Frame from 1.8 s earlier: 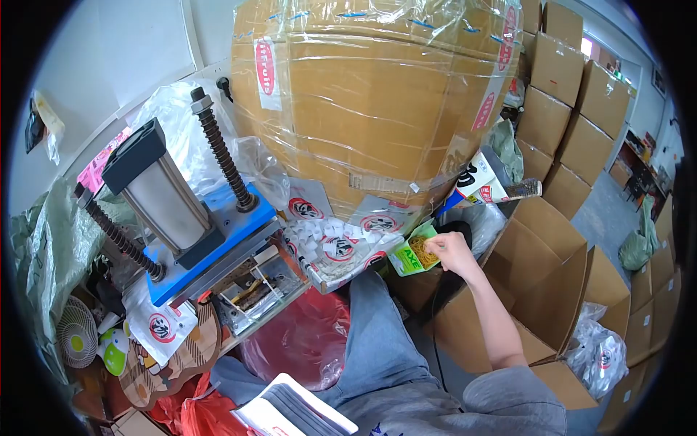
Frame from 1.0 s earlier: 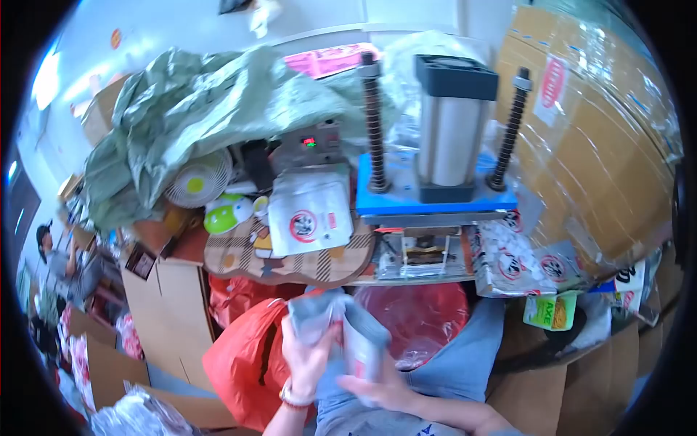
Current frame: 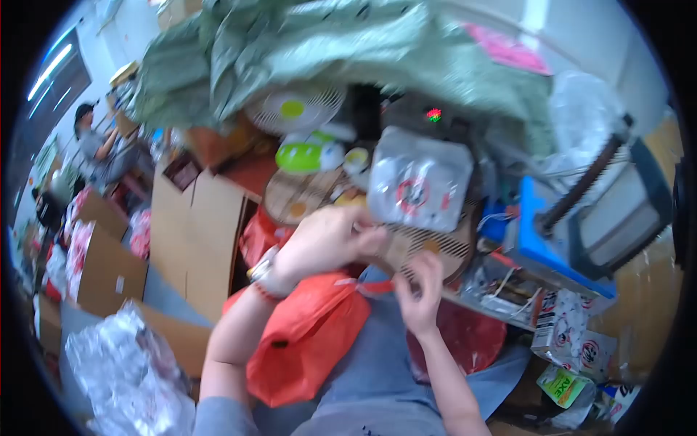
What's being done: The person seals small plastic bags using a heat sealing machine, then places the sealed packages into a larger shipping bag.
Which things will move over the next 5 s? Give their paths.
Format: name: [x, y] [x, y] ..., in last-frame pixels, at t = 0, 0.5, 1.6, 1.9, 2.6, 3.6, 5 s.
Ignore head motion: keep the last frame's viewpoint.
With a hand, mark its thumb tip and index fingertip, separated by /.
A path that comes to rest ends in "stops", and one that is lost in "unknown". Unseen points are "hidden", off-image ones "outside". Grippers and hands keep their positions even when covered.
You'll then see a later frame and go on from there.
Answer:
red woven sack: [303, 336] [283, 321] [302, 330] [272, 344] [249, 344] [239, 342] [286, 321]
left hand: [382, 242]/[367, 227] [250, 287]/[246, 274] [290, 314]/[284, 312] [291, 318]/[285, 316] [292, 325]/[286, 324] [297, 332]/[293, 333] [174, 236]/[199, 220]
right hand: [390, 283]/[403, 259] [328, 292]/[316, 278] [338, 251]/[338, 241] [314, 245]/[317, 230] [321, 242]/[317, 229] [319, 240]/[316, 228] [336, 248]/[316, 216]

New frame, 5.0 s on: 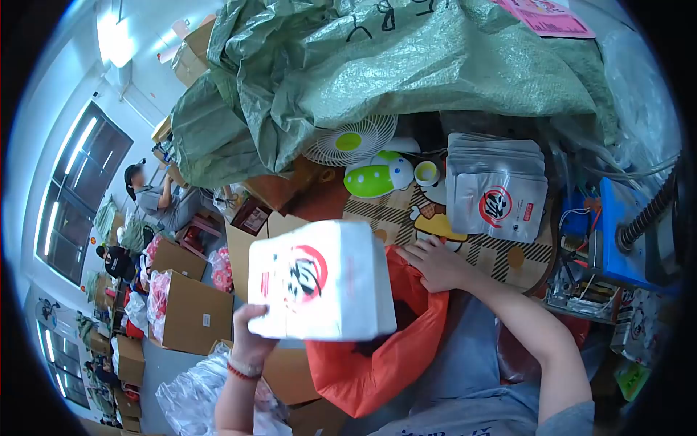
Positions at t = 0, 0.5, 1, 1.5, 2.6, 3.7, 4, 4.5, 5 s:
red woven sack: [381, 349] [373, 320] [369, 321] [384, 334] [358, 332] [363, 338] [361, 336] [379, 332] [373, 336]
stack of silver printed pouches: [318, 280] [327, 198] stops
left hand: [260, 307]/[281, 280] [295, 195]/[311, 196] [370, 339]/[374, 338] [380, 327]/[372, 325] [382, 340]/[373, 336] [388, 335]/[378, 330] [390, 334]/[379, 329] [392, 314]/[381, 308] [383, 315]/[370, 301]
right hand: [424, 274]/[399, 246] [423, 272]/[398, 245] [422, 274]/[395, 251] [420, 274]/[404, 263] [417, 253]/[418, 253] [413, 264]/[409, 261] [403, 266]/[398, 262] [418, 274]/[395, 250] [418, 278]/[394, 250]

